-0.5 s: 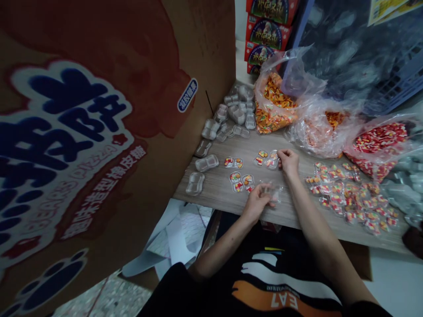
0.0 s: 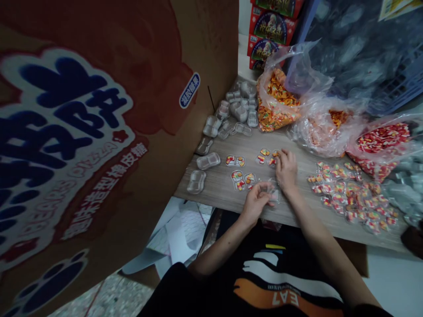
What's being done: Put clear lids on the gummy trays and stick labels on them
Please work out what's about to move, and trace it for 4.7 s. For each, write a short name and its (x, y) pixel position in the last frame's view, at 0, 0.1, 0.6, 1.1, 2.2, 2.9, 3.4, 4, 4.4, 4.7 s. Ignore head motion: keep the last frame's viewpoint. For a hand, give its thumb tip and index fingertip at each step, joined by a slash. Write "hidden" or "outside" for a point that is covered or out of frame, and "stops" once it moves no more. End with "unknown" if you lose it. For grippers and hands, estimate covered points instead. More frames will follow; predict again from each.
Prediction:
clear tray of gummies: (273, 158) (271, 163) (279, 170) hidden hidden (323, 213) stops
clear tray of gummies: (263, 156) (263, 156) (263, 156) (263, 156) (263, 156) (261, 157) (282, 183) (285, 185) stops
clear plastic lid: (274, 158) (271, 162) (279, 169) hidden hidden hidden hidden hidden hidden hidden
stack of clear plastic lids: (270, 193) (268, 193) (269, 192) (271, 196) (277, 202) (239, 171) (272, 193) (270, 194) (271, 198) (273, 200)
clear plastic lid: hidden hidden hidden hidden hidden hidden hidden (301, 184) (285, 184) (282, 184)
left hand: (274, 193)/(270, 186) (274, 194)/(269, 187) (271, 195)/(267, 187) (276, 198)/(271, 189) (279, 206)/(275, 197) (246, 174)/(239, 167) (278, 193)/(272, 186) (276, 187)/(271, 186) (275, 189)/(273, 187) (278, 191)/(276, 188)
right hand: (278, 158)/(275, 152) (271, 163)/(271, 154) (280, 177)/(277, 164) (275, 188)/(276, 171) (316, 220)/(313, 204) (255, 160)/(264, 144) (284, 188)/(283, 174) (304, 181)/(308, 183) (289, 190)/(283, 185) (285, 199)/(280, 190)

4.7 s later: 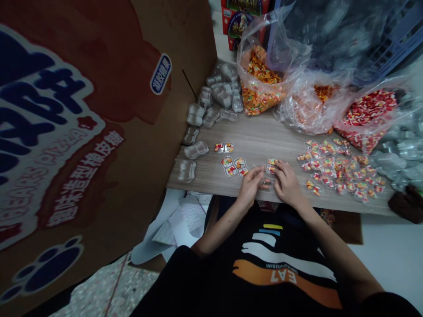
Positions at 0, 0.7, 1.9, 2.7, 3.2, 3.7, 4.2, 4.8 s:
clear tray of gummies: (272, 166) (268, 168) (292, 150) stops
clear tray of gummies: (241, 166) (241, 166) (241, 166) (241, 166) (240, 166) (258, 168) (274, 170) (294, 174)
left hand: (266, 171)/(265, 169) (265, 173)/(263, 169) (262, 173)/(260, 175) (232, 177)/(231, 169) (230, 178)/(228, 168) (231, 178)/(228, 167) (237, 172)/(225, 157) (248, 171)/(241, 155)
right hand: (276, 179)/(270, 171) (266, 181)/(265, 164) (258, 169)/(257, 167) (242, 158)/(239, 158) (238, 182)/(234, 165) (253, 188)/(251, 168) (294, 176)/(291, 162) (322, 69)/(326, 57)

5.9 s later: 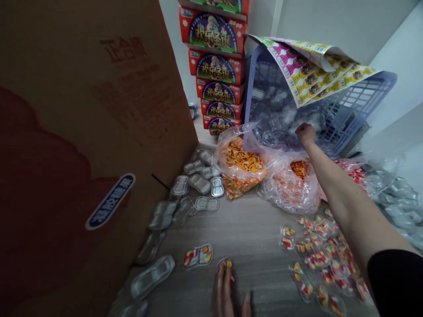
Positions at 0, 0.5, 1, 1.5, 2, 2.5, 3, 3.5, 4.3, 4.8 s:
clear plastic lid: (297, 130) (260, 227) outside (259, 261) (228, 265) hidden hidden hidden hidden hidden
clear plastic lid: hidden hidden outside outside outside outside outside outside outside (205, 279)
left hand: (238, 288)/(228, 269) (235, 309)/(216, 276) outside/(204, 312) outside outside/(207, 314) outside/(206, 314) outside outside/(200, 316) outside (201, 307)/(200, 290)
right hand: (298, 128)/(297, 131) (263, 233)/(266, 225) (241, 306)/(249, 297) (261, 265)/(250, 246) (225, 275)/(226, 248) (222, 279)/(221, 249) (224, 296)/(221, 263) outside/(230, 282) (247, 316)/(241, 281) (213, 273)/(205, 259)

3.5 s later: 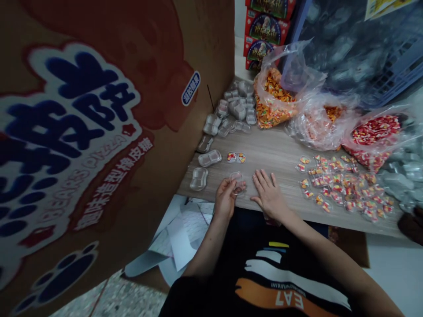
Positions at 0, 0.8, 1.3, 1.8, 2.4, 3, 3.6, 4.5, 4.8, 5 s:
clear tray of gummies: (237, 158) (237, 158) (237, 158) (232, 157) (231, 166) (229, 173) (240, 176) (251, 181) (268, 179) (274, 185)
clear plastic lid: (238, 183) (239, 185) (239, 165) (232, 157) (231, 166) hidden hidden hidden hidden hidden
left hand: (237, 181)/(235, 182) (238, 181)/(237, 182) (238, 174)/(236, 169) (228, 171)/(225, 164) (236, 170)/(230, 161) (228, 173)/(224, 167) (227, 176)/(225, 171) (254, 179)/(250, 179) (270, 181)/(266, 180) (276, 190)/(271, 193)
right hand: (251, 196)/(252, 176) (261, 194)/(260, 177) (245, 163)/(239, 157) (233, 152)/(229, 152) (236, 171)/(232, 156) (229, 181)/(226, 165) (238, 178)/(238, 168) (251, 188)/(251, 174) (268, 187)/(269, 191) (278, 191)/(274, 196)

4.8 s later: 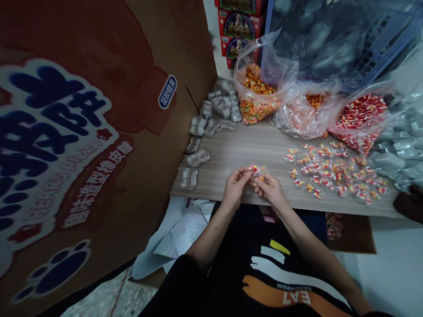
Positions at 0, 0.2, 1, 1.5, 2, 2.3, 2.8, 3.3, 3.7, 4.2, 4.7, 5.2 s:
clear tray of gummies: (263, 171) (263, 171) (262, 174) (276, 181) (289, 187) (295, 179) (281, 188) stops
clear tray of gummies: (254, 172) (261, 177) (251, 183) (257, 182) (267, 183) (275, 174) (267, 168) (265, 172) (269, 170) stops
sheet of colorful labels: hidden hidden hidden hidden hidden hidden outside outside outside outside outside (263, 100)
left hand: (254, 173)/(252, 173) (261, 181)/(258, 185) (256, 182)/(252, 185) (262, 177)/(256, 184) (271, 177)/(266, 185) (280, 171)/(274, 174) (268, 163)/(265, 169) (262, 164)/(261, 162) (266, 166)/(265, 163) (265, 169)/(265, 170) (269, 144)/(269, 148) (272, 143)/(274, 145)
right hand: (254, 179)/(257, 183) (263, 182)/(262, 188) (263, 179)/(266, 168) (276, 186)/(279, 172) (291, 183)/(290, 185) (298, 177)/(298, 175) (294, 208)/(286, 205) (300, 228)/(291, 214) (312, 242)/(302, 231) outside outside (290, 144)/(288, 138)

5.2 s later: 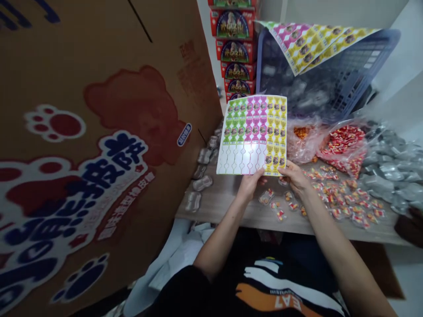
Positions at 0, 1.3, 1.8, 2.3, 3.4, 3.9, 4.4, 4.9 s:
sheet of colorful labels: (254, 136) (233, 151) (230, 154) (232, 153) (226, 154) stops
yellow sticker label: (282, 158) (254, 162) (249, 167) (253, 166) (303, 179) (310, 193) (319, 204) (278, 208)
left hand: (263, 169)/(265, 171) (246, 183)/(249, 187) stops
right hand: (276, 170)/(277, 164) (251, 182)/(246, 181) (249, 183)/(247, 184) (253, 182)/(250, 183) (320, 194)/(320, 194) (327, 207)/(324, 206) (327, 220)/(322, 211) (302, 222)/(293, 217)

